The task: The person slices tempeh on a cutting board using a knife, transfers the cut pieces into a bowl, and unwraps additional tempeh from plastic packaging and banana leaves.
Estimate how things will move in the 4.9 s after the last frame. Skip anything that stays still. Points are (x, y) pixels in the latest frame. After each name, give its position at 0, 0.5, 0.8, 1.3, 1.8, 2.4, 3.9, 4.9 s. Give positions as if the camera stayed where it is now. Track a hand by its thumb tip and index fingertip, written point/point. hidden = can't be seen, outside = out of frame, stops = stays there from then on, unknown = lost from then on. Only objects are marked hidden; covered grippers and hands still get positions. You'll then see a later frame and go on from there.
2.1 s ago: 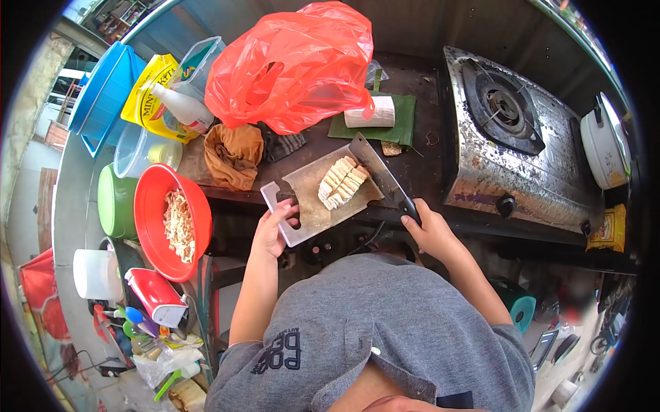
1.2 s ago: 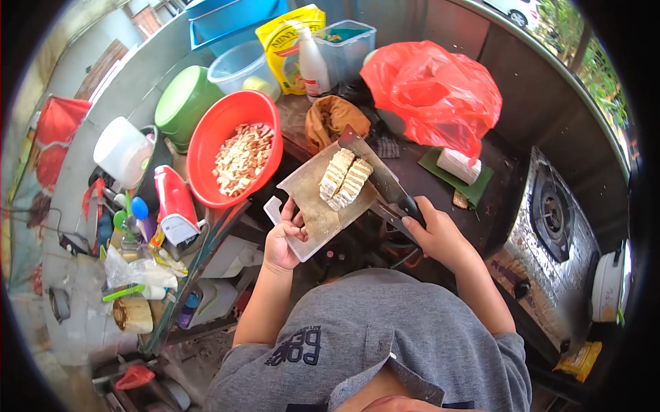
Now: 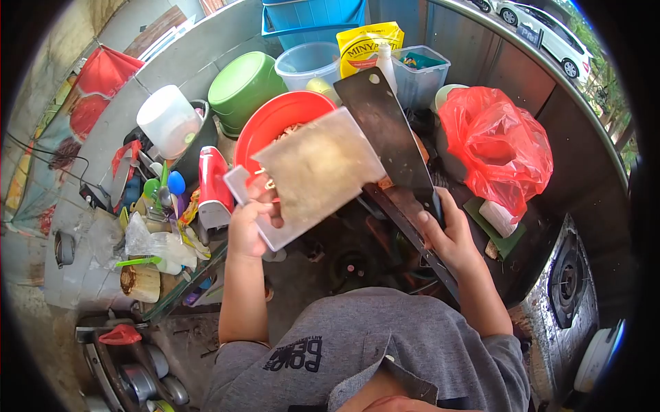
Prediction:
translucent plastic cutting board: (307, 175) (418, 225) stops
cleaver with black handle: (392, 139) (446, 211) (446, 226) (471, 263) (492, 285) (492, 281) (453, 241) (458, 237)
white tempeh log: (499, 217) (499, 217) (499, 217) (499, 217) (503, 219) (490, 225) (434, 233) (433, 232)
left hand: (263, 209)/(268, 174) (389, 209)/(384, 186) (303, 153)/(279, 141) (447, 225)/(461, 215) (494, 230)/(512, 206) (482, 242)/(497, 210) (435, 242)/(447, 223) (438, 237)/(446, 225)
right hand: (419, 213)/(420, 196) (451, 269)/(454, 257) (451, 281)/(456, 269) (464, 318)/(475, 302) (479, 334)/(490, 322) (476, 322)/(486, 308) (456, 284)/(464, 278) (462, 286)/(471, 278)

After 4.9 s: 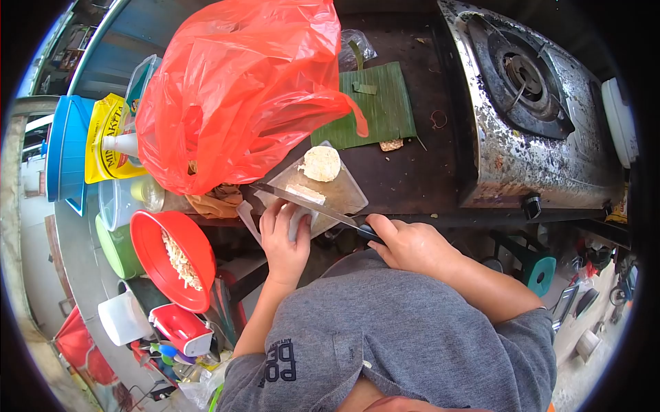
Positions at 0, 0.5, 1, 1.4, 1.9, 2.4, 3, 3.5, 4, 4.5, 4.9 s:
cleaver with black handle: (315, 207) (317, 203) (324, 195) (311, 212) (314, 205) (308, 207) (307, 207) (313, 199) (299, 217) (305, 200) (301, 223)
white tempeh log: (299, 214) (301, 214) (300, 212) (297, 216) (297, 217) (295, 216) (293, 222) stops
left hand: (305, 219)/(295, 204) (306, 218)/(296, 203) (306, 220)/(294, 207) (304, 220)/(294, 208) (306, 219)/(295, 207) (297, 219)/(291, 211) (299, 221)/(291, 212) (293, 222)/(288, 213) stops
right hand: (373, 246)/(378, 225) (364, 235)/(370, 220) (368, 230)/(374, 211) (370, 250)/(371, 224) (359, 237)/(362, 220) (361, 244)/(361, 219) (355, 239)/(359, 228) (354, 234)/(358, 216) (356, 256)/(357, 233) (348, 231)/(353, 213) (354, 256)/(361, 239)

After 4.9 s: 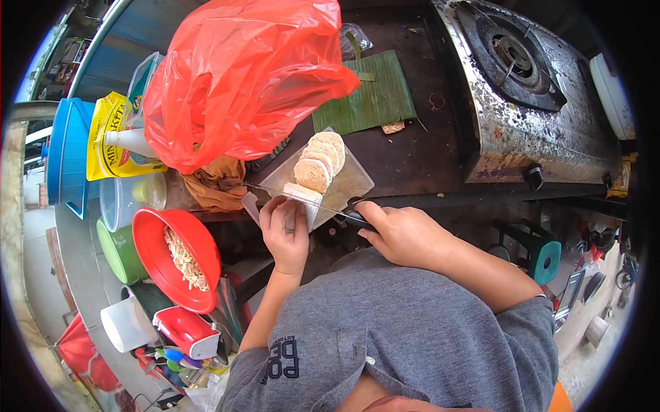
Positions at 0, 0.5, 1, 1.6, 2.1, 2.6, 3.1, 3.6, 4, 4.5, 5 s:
cleaver with black handle: (309, 203) (311, 201) (308, 189) (305, 208) (307, 201) (305, 184) (364, 188) (357, 181) (324, 190) (323, 189) (325, 177)
white tempeh log: (299, 205) (297, 213) (299, 210) (297, 213) (300, 213) (260, 216) (374, 117) (383, 84) (351, 65) stops
red plastic bag: (245, 82) (245, 82) (245, 82) (245, 82) (245, 82) (245, 82) (245, 82) (245, 82) (225, 50) (236, 51) (243, 47)
left hand: (300, 209)/(293, 202) (300, 209)/(294, 204) (300, 214)/(293, 206) (301, 216)/(294, 209) (305, 216)/(293, 207) (271, 226)/(234, 211) (396, 135)/(374, 88) (412, 104)/(398, 62) (195, 101)/(186, 56) (205, 43)/(200, 33) (210, 37)/(204, 32)
right hand: (365, 234)/(371, 215) (359, 228)/(362, 215) (360, 223)/(366, 207) (359, 240)/(363, 223) (355, 225)/(357, 211) (346, 215)/(349, 214) (387, 217)/(385, 213) (386, 216)/(386, 208) (377, 223)/(374, 207) (381, 228)/(378, 208) (381, 220)/(380, 202)

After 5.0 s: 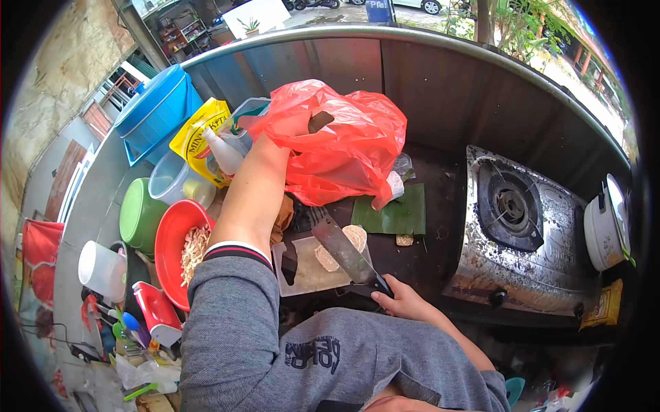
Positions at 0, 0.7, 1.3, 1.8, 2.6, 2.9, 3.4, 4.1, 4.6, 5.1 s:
cleaver with black handle: (348, 253) (401, 255) (408, 272) (410, 282) (387, 269) (354, 266) (347, 263) (338, 263) (333, 266) (316, 274)
stack of round tempeh slices: (345, 244) (345, 244) (345, 249) (343, 249) (327, 260) (319, 261) stops
left hand: (322, 124)/(317, 115) (326, 220)/(330, 205) (330, 264)/(368, 223) (329, 263)/(365, 225) (322, 271)/(330, 247) (324, 272)/(318, 252) (324, 266)/(312, 249) (312, 260)/(307, 252) (318, 278)/(308, 240) (314, 275)/(309, 255)
right hand: (372, 295)/(376, 286) (410, 300)/(414, 291) (412, 320)/(415, 311) (413, 327)/(418, 320) (398, 317)/(404, 304) (373, 306)/(381, 297) (368, 298)/(376, 290) (352, 299)/(362, 292) (341, 299)/(352, 293) (329, 314)/(340, 308)

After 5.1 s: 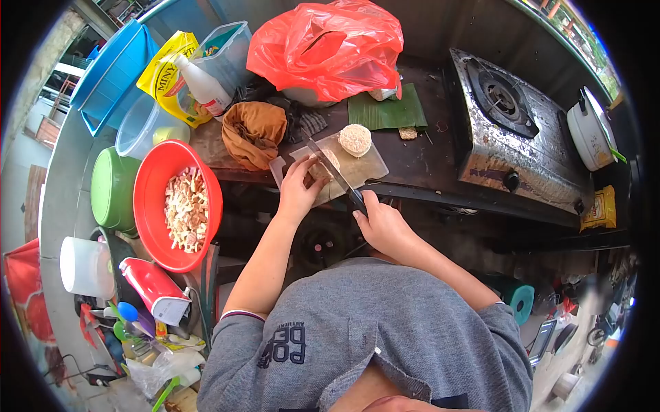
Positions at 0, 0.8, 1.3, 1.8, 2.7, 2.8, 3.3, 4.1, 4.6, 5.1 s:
cleaver with black handle: (333, 171) (331, 174) (347, 148) (385, 173) (369, 160) (363, 160) (357, 163) (357, 164) stops
left hand: (325, 181)/(315, 160) (322, 181)/(315, 160) (317, 184)/(327, 143) (314, 179)/(338, 162) (341, 176)/(315, 140) (335, 180)/(318, 148) (339, 177)/(327, 153) (336, 177)/(327, 155) (335, 177)/(328, 159) (331, 176)/(320, 159)
right hand: (358, 214)/(368, 205) (346, 205)/(356, 197) (373, 202)/(382, 186) (408, 228)/(411, 213) (400, 199)/(406, 187) (397, 201)/(402, 188) (390, 201)/(397, 190) (392, 201)/(400, 192) (385, 205)/(393, 198) (386, 201)/(394, 191)

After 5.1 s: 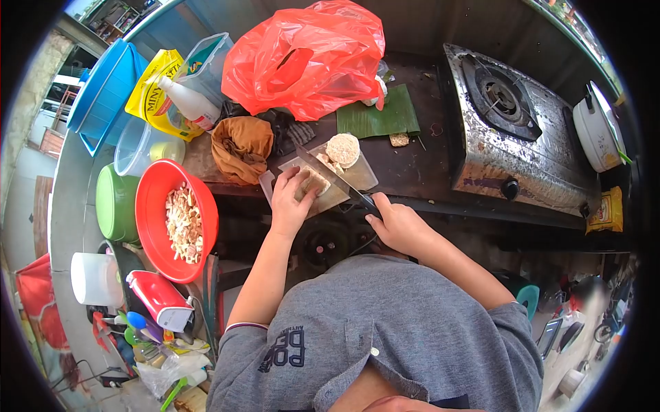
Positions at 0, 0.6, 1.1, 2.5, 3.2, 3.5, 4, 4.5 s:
cleaver with black handle: (335, 179) (331, 187) (323, 188) (319, 191) (324, 189) (317, 193) (318, 195) (351, 166)
left hand: (317, 191)/(305, 175) (316, 193)/(308, 179) (311, 192)/(306, 181) (304, 181)/(299, 180) (304, 181)/(299, 179) (302, 182)/(298, 181) (303, 181)/(299, 182) (300, 179)/(291, 175)
right hand: (370, 218)/(379, 207) (362, 220)/(370, 212) (357, 226)/(368, 218) (353, 230)/(363, 223) (354, 222)/(364, 212) (351, 231)/(362, 222) (349, 230)/(358, 224) (384, 212)/(392, 199)

